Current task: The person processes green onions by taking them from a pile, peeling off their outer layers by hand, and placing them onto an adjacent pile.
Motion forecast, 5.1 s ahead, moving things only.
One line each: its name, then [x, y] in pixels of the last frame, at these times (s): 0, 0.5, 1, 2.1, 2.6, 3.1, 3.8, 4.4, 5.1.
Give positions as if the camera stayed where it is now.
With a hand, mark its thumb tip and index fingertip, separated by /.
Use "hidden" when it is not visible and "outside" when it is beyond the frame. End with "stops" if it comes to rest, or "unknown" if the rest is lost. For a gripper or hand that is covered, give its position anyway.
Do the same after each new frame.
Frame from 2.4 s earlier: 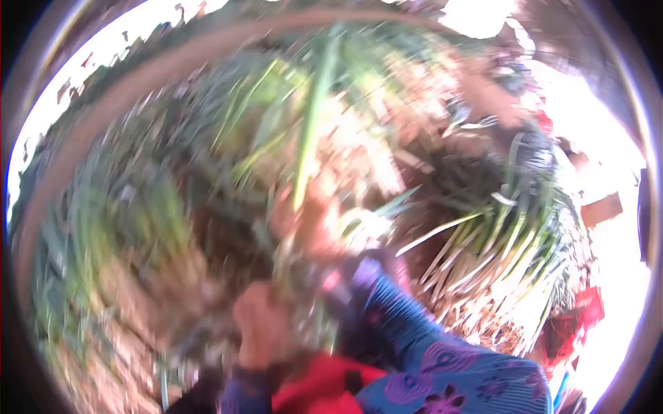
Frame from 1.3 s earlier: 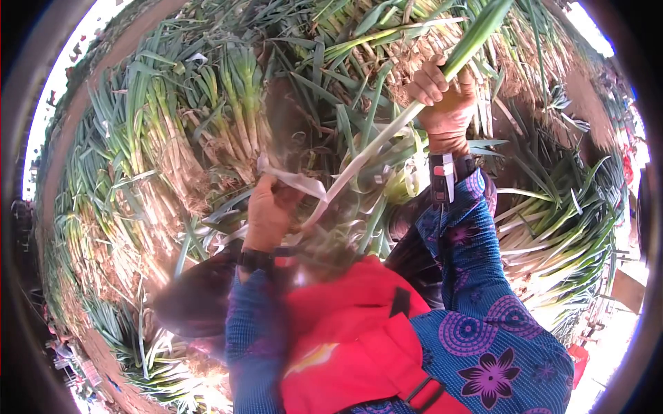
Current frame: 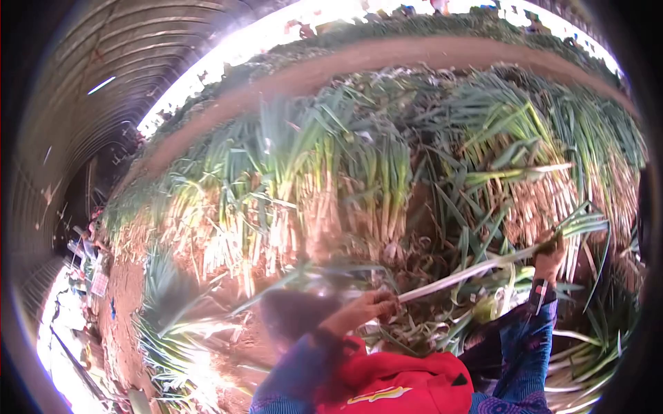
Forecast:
slender green onion: [497, 263] [562, 254] [583, 354] hidden hidden hidden hidden hidden hidden
thick green onion with fanned leaves: hidden hidden hidden hidden [391, 193] [391, 193] [397, 186] [379, 213] [342, 229]
left hand: [396, 304]/[397, 308] [270, 267]/[272, 257] [612, 246]/[613, 228] [335, 254]/[336, 240] [342, 215]/[343, 211] [335, 212]/[335, 209] [342, 214]/[344, 210] [362, 211]/[370, 211] [336, 216]/[339, 208]
right hand: [559, 231]/[553, 230] [602, 234]/[601, 231] [596, 340]/[597, 333] [591, 298]/[588, 292] [422, 219]/[419, 224] [391, 214]/[391, 217] [400, 189]/[394, 194] [410, 265]/[394, 273] [353, 237]/[355, 233]

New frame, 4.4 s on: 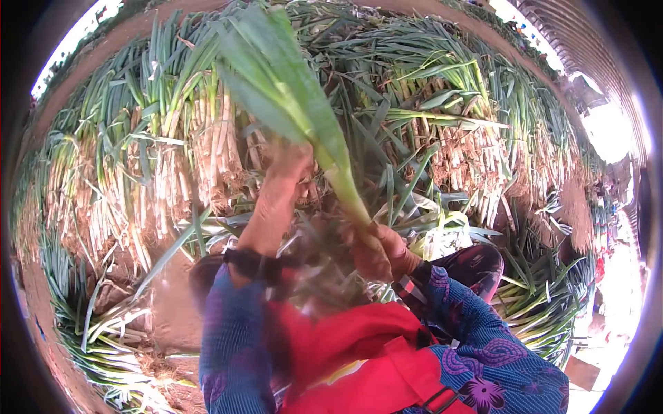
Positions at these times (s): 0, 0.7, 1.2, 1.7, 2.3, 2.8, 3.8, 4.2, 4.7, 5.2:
thick green onion with fanned leaves: [327, 150] [276, 177] [201, 171] [260, 161] [265, 161] [263, 163] [317, 168] [347, 157] [343, 143] [361, 155]
left hand: [305, 147]/[307, 147] [268, 156]/[265, 143] [183, 156]/[185, 153] [257, 164]/[256, 151] [262, 172]/[264, 156] [261, 171]/[262, 157] [329, 181]/[320, 164] [349, 185]/[354, 173] [348, 170]/[351, 164] [383, 214]/[373, 189]
right hand: [374, 224]/[351, 235] [297, 191]/[293, 181] [381, 199]/[381, 187] [315, 234]/[312, 232] [328, 233]/[332, 217] [333, 232]/[337, 213] [388, 244]/[382, 230] [419, 251]/[392, 250] [383, 235]/[370, 245] [408, 242]/[393, 265]

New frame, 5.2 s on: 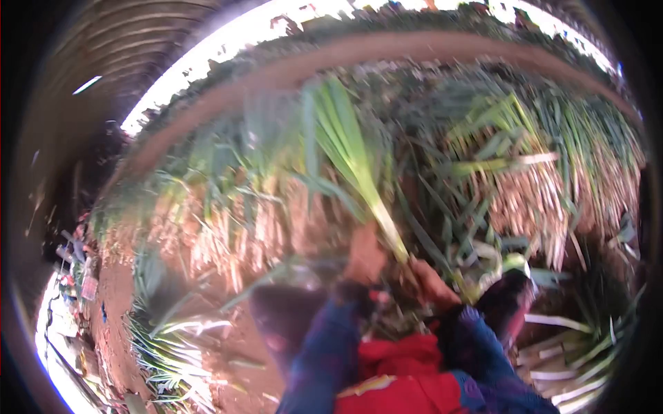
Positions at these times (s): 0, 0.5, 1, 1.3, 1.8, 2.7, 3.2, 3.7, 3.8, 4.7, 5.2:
thick green onion with fanned leaves: [373, 202] [371, 205] [361, 200] [355, 211] [315, 228] [357, 233] [339, 236] [341, 234] [349, 236] [348, 241] [352, 246]
left hand: [395, 242]/[386, 225] [406, 272]/[410, 268] [347, 214]/[351, 231] [337, 202]/[366, 208] [293, 207]/[309, 214] [345, 209]/[350, 216] [317, 211]/[325, 219] [315, 208]/[330, 213] [326, 205]/[341, 211] [338, 215]/[355, 215] [342, 217]/[357, 216]
right hand: [415, 264]/[405, 283] [417, 266]/[398, 282] [413, 261]/[393, 270] [405, 256]/[387, 268] [466, 231]/[451, 225] [386, 279]/[387, 275] [400, 259]/[404, 262] [401, 269]/[397, 261] [394, 279]/[388, 275] [407, 280]/[410, 278] [393, 294]/[382, 284]

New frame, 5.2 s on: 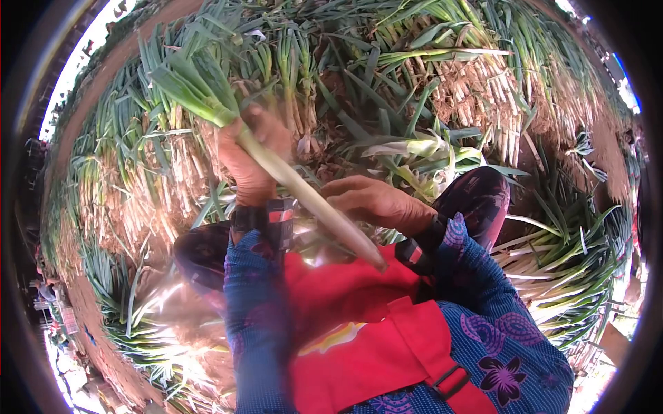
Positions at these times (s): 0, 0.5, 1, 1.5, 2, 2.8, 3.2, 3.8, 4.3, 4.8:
thick green onion with fanned leaves: [261, 155] [253, 164] [232, 160] [275, 161] [377, 103] hidden hidden hidden hidden hidden
long-leaved green onion: hidden hidden hidden hidden hidden hidden [292, 86] [292, 86] [283, 84] [284, 98]
left hand: [237, 118]/[260, 112] [220, 124]/[243, 116] [195, 140]/[206, 141] [264, 142]/[255, 124] [409, 78]/[388, 71] [294, 131]/[287, 123] [206, 125]/[206, 114] [196, 108]/[207, 108] [207, 107]/[214, 110] [236, 111]/[241, 111]
right hand: [335, 212]/[316, 199] [320, 216]/[300, 217] [339, 276]/[327, 275] [366, 196]/[371, 167] [393, 209]/[385, 193] [484, 86]/[477, 88] [370, 107]/[361, 106] [295, 117]/[296, 120] [282, 91]/[277, 100] [291, 131]/[287, 142]

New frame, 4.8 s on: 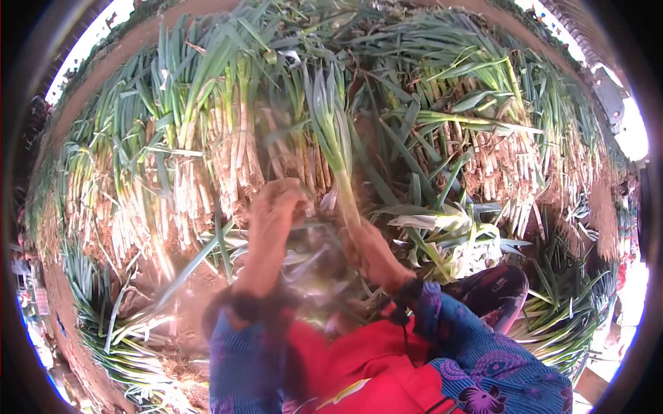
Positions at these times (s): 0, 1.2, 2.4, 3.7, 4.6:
long-leaved green onion: [340, 166] [318, 208] [337, 232] [377, 228] [334, 214]
left hand: [296, 189]/[298, 186] [360, 266]/[349, 231] [305, 202]/[304, 205] [408, 255]/[397, 236] [352, 237]/[346, 216]
right hand: [353, 220]/[344, 231] [385, 302]/[378, 301] [473, 300]/[413, 327] [430, 269]/[413, 264] [450, 258]/[452, 238]

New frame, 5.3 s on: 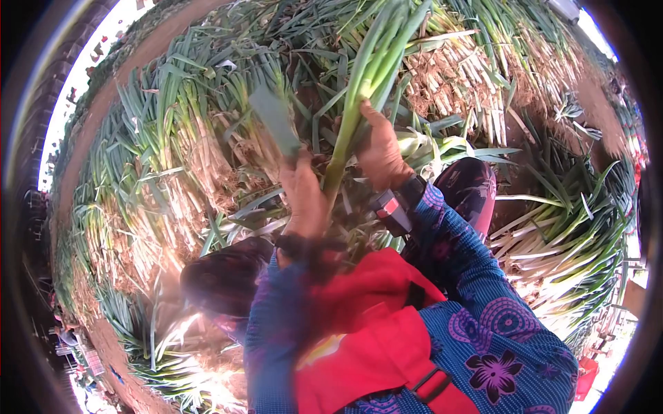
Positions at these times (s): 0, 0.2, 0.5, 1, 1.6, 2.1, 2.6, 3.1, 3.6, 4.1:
long-leaved green onion: [350, 119] [366, 119] [370, 101] [298, 144] [266, 159] [346, 110] [384, 105] [391, 106] [398, 103] [404, 120]
left hand: [305, 148]/[307, 147] [287, 156]/[289, 155] [314, 157]/[302, 141] [308, 147]/[307, 142] [265, 162]/[275, 151] [344, 144]/[351, 131] [346, 143]/[353, 135] [358, 136]/[364, 136] [360, 132]/[373, 136] [367, 151]/[374, 156]
right hand: [366, 101]/[349, 104] [388, 88]/[372, 90] [388, 81]/[377, 80] [334, 120]/[330, 124] [327, 137]/[322, 125] [326, 75]/[325, 87] [382, 64]/[377, 72] [400, 65]/[388, 73] [419, 60]/[391, 75] [440, 92]/[403, 116]

